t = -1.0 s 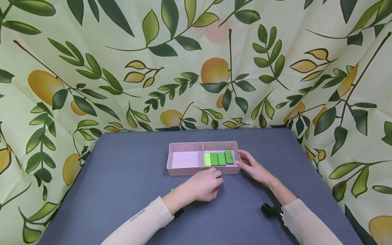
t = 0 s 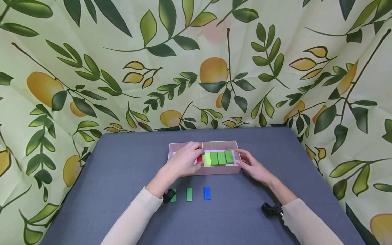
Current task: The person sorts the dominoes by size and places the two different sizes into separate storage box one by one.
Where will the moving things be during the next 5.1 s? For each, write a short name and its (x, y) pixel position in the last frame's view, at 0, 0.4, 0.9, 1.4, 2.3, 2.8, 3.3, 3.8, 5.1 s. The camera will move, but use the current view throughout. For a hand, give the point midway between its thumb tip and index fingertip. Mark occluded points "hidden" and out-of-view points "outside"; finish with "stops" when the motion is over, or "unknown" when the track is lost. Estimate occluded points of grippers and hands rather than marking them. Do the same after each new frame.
small blue domino: (207, 193) (207, 193) (207, 193) (207, 193) (207, 193) (207, 193) (207, 193) (208, 193) (199, 179)
left hand: (203, 160) (200, 158) (202, 159) (201, 158) (205, 167) (211, 181) (211, 197) (212, 200) (202, 179)

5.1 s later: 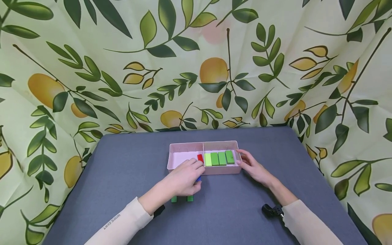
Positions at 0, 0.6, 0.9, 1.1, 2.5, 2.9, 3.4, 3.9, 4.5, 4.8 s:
small blue domino: (199, 179) (195, 163) (194, 158) (194, 156) (196, 158) stops
left hand: (202, 180) (198, 164) (198, 159) (198, 157) (200, 157) (199, 159) (198, 168) (199, 183) (196, 200) (194, 201)

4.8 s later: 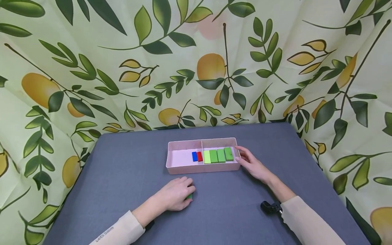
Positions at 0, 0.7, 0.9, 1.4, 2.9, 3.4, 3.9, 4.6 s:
small green domino: (190, 196) (195, 192) (195, 186) (193, 169) (188, 155) (191, 156) stops
left hand: (193, 199) (199, 195) (199, 190) (197, 172) (192, 158) (195, 160) (193, 157) (192, 163)

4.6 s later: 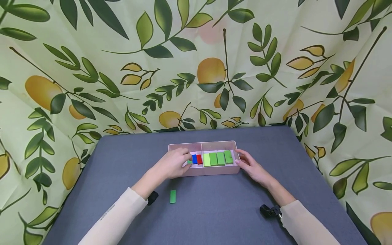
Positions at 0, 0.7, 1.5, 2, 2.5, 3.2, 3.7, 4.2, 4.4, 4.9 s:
small green domino: (173, 196) (173, 196) (173, 196) (173, 199) (176, 196) (178, 181) (180, 168) (180, 160) (180, 157) (182, 154)
left hand: (192, 165) (185, 177) (179, 195) (177, 202) (179, 198) (183, 184) (184, 170) (185, 160) (185, 157) (187, 154)

